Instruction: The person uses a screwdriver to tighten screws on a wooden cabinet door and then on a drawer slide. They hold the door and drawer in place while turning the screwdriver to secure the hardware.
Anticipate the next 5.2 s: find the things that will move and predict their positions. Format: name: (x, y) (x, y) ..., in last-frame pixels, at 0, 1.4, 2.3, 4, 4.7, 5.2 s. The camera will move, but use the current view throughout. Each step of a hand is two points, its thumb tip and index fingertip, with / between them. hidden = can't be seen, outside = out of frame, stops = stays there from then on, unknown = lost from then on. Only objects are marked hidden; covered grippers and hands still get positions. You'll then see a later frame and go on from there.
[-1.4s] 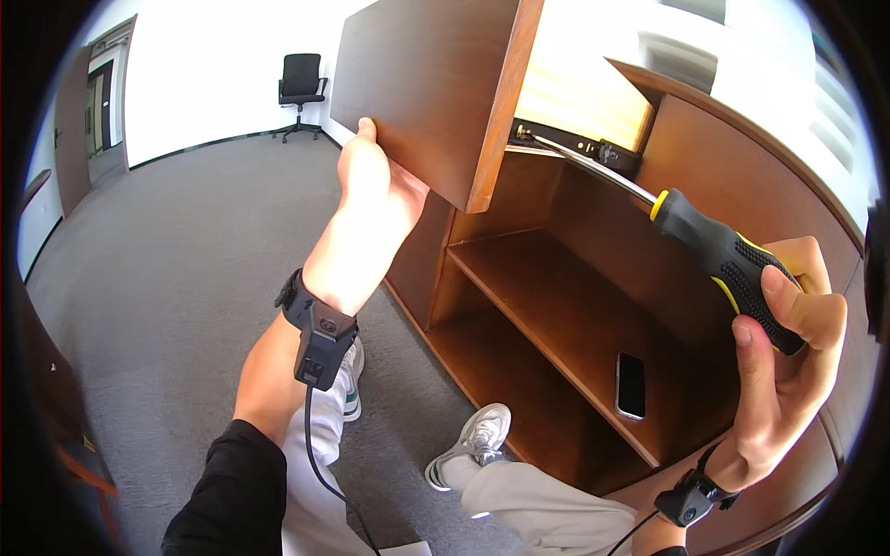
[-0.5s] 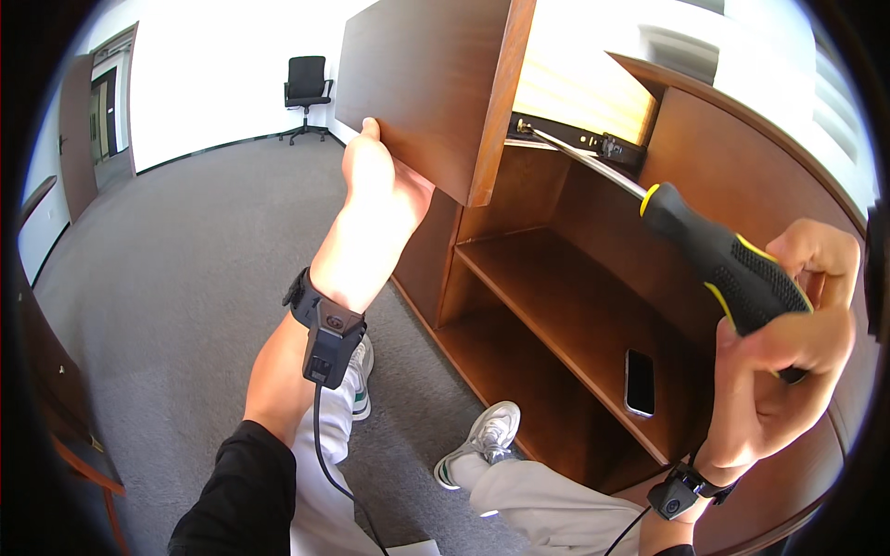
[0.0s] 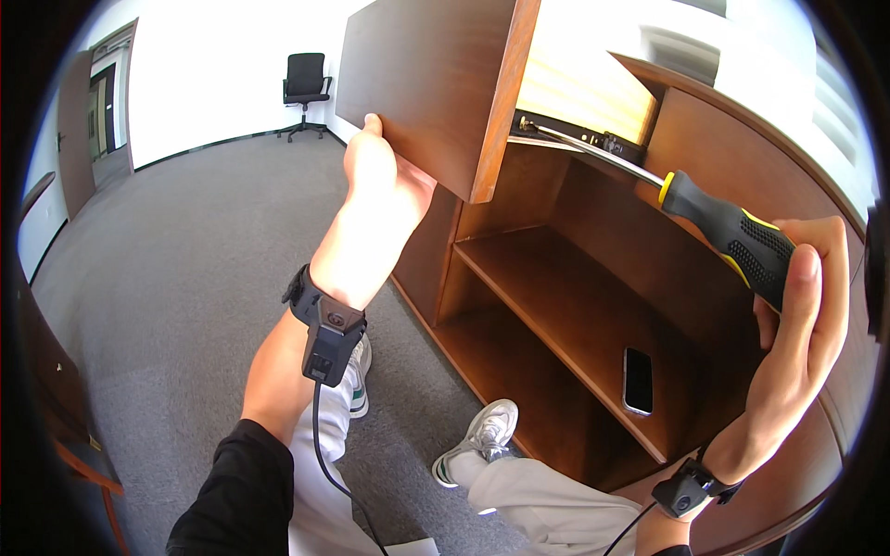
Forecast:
black and yellow screwdriver: (699, 208) (699, 218) (701, 221) (711, 210) (705, 230) (708, 223)
right hand: (808, 247)/(778, 245) (797, 297)/(783, 241) (754, 314)/(780, 266) (774, 287)/(808, 194) (777, 331)/(804, 202) (801, 313)/(808, 212)

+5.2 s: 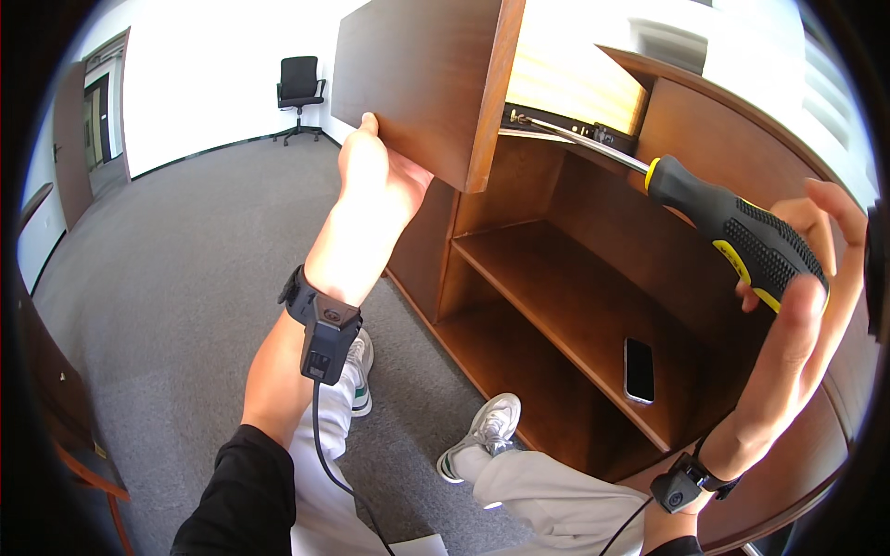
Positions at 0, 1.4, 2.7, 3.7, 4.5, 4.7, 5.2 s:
black and yellow screwdriver: (699, 199) (687, 219) (704, 261) (684, 312) (738, 226) (732, 212) (723, 209)
small brass screw: (520, 118) (524, 124) (522, 246) (559, 297) (560, 225) (568, 214) (565, 210)
right hand: (802, 285)/(803, 185) (801, 325)/(754, 221) (791, 280)/(796, 223) (736, 316)/(756, 282) (831, 216)/(805, 204) (812, 200)/(790, 204) (801, 197)/(778, 199)

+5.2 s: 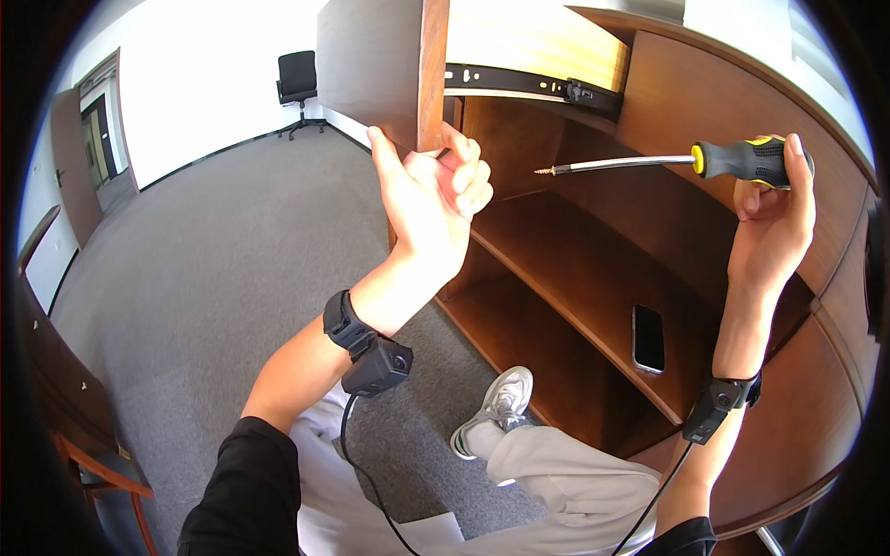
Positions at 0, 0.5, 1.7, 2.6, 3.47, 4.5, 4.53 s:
black and yellow screwdriver: (709, 160) (715, 149) (689, 119) (668, 118) (658, 124) (654, 131) (652, 135)
small brass screw: (542, 171) (552, 139) (499, 66) (480, 76) (480, 76) (475, 78) (473, 79)
left hand: (373, 127)/(453, 157) (361, 122)/(428, 153) (348, 84)/(372, 87) (349, 86)/(369, 91) stops
right hand: (793, 144)/(768, 148) (801, 152)/(773, 145) (796, 187)/(787, 136) (772, 172)/(771, 132) (729, 149)/(750, 119) (775, 183)/(774, 135) (776, 181)/(769, 142)

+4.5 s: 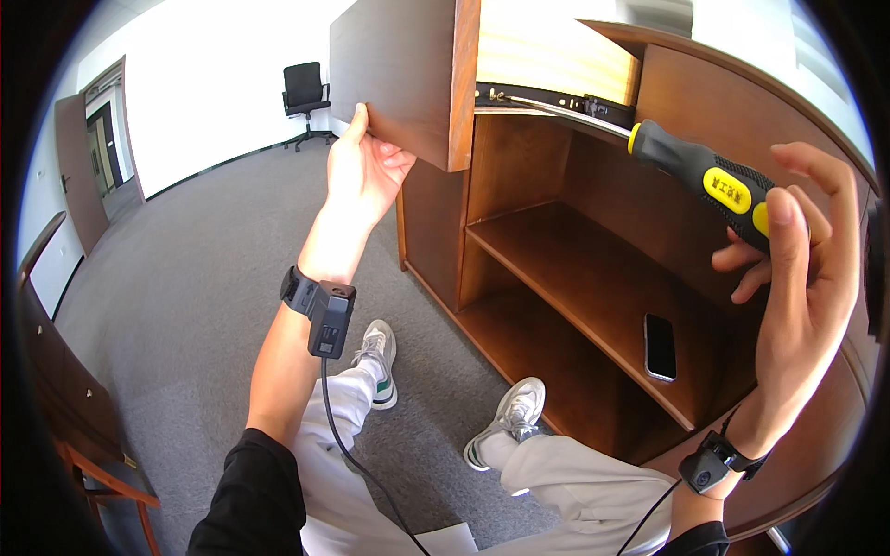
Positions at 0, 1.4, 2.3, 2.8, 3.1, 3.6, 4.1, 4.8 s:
black and yellow screwdriver: (672, 153) (670, 141) (670, 144) (667, 149) (671, 141) (669, 152) (669, 156) (662, 168)
left hand: (364, 100)/(385, 107) (365, 106)/(391, 110) (366, 107)/(389, 112) (367, 108)/(392, 112) (370, 105)/(396, 102) stops
right hand: (787, 195)/(779, 157) (761, 193)/(776, 137) (757, 204)/(779, 134) (755, 207)/(774, 141) (745, 195)/(773, 141) (735, 225)/(774, 159) (723, 224)/(781, 159) (732, 206)/(764, 187)

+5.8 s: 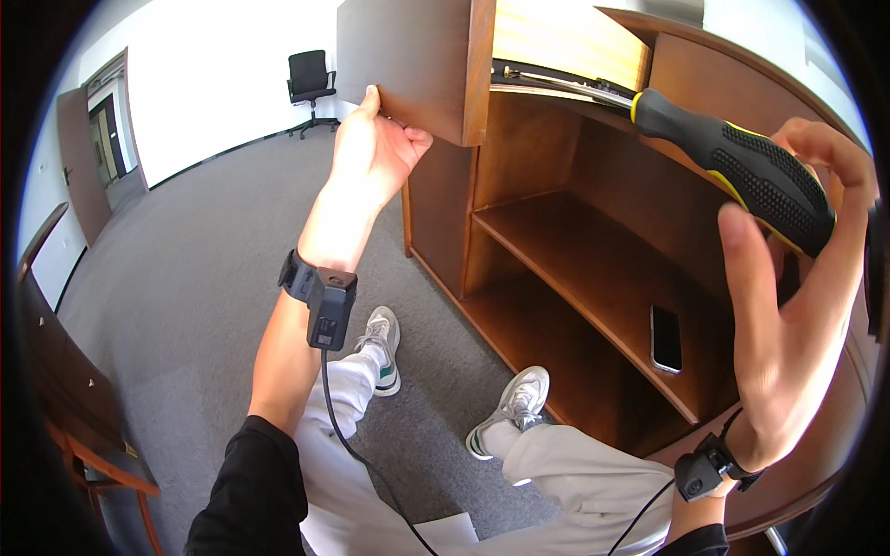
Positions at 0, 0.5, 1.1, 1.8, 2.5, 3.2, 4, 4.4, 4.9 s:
black and yellow screwdriver: (681, 125) (681, 124) (678, 127) (672, 129) (677, 117) (684, 119) (667, 140) (665, 122) (658, 132)
right hand: (750, 186)/(785, 129) (756, 192)/(791, 143) (750, 205)/(787, 126) (771, 242)/(781, 138) (778, 180)/(803, 107) (765, 186)/(788, 151) (749, 210)/(771, 147) (763, 199)/(788, 140) (738, 258)/(724, 150)

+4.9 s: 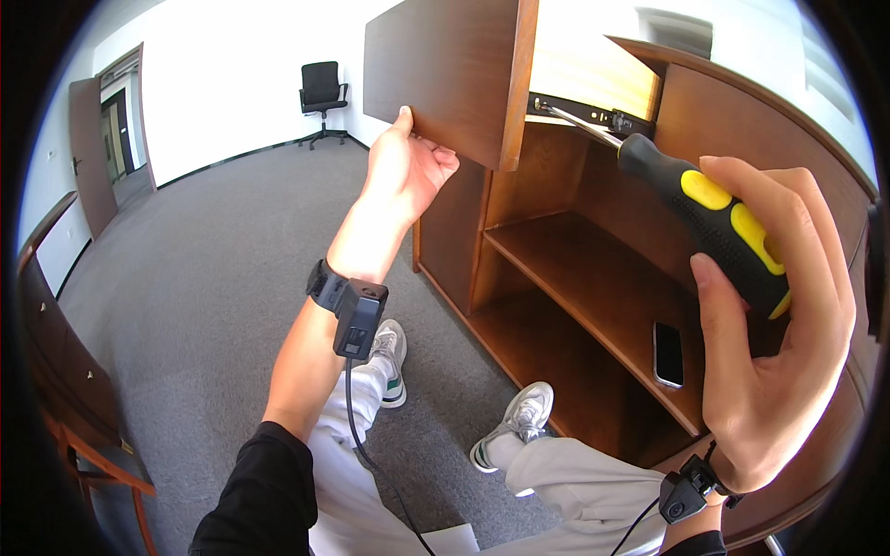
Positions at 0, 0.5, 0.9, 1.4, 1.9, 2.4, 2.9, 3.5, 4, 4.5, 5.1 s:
black and yellow screwdriver: (667, 174) (683, 160) (695, 168) (684, 168) (685, 163) (684, 179) (694, 180) (723, 188) (744, 177) stops
wooden drawer with dark brown front: (488, 72) (491, 71) (487, 71) (485, 74) (485, 76) (485, 78) (506, 72) (527, 74) (533, 78) (521, 88) (519, 88)
small brass screw: (542, 106) (540, 100) (544, 104) (541, 108) (537, 108) (538, 107) (554, 110) (586, 107) (601, 108) (592, 113) (597, 115)
left hand: (404, 108)/(439, 107) (404, 109)/(436, 110) (406, 104)/(433, 108) (404, 107)/(433, 108) (401, 106)/(431, 105) (404, 108)/(435, 104) (424, 109)/(453, 105) (436, 104)/(466, 107) (443, 106)/(479, 104) (436, 109)/(474, 108) (435, 108)/(467, 108)
right hand: (730, 276)/(720, 189) (750, 242)/(746, 175) (755, 248)/(756, 180) (739, 229)/(739, 173) (729, 203)/(739, 164) (720, 237)/(734, 193) (728, 227)/(735, 185) (740, 248)/(754, 210) (769, 214)/(770, 173) (773, 209)/(777, 181) (767, 205)/(761, 190)

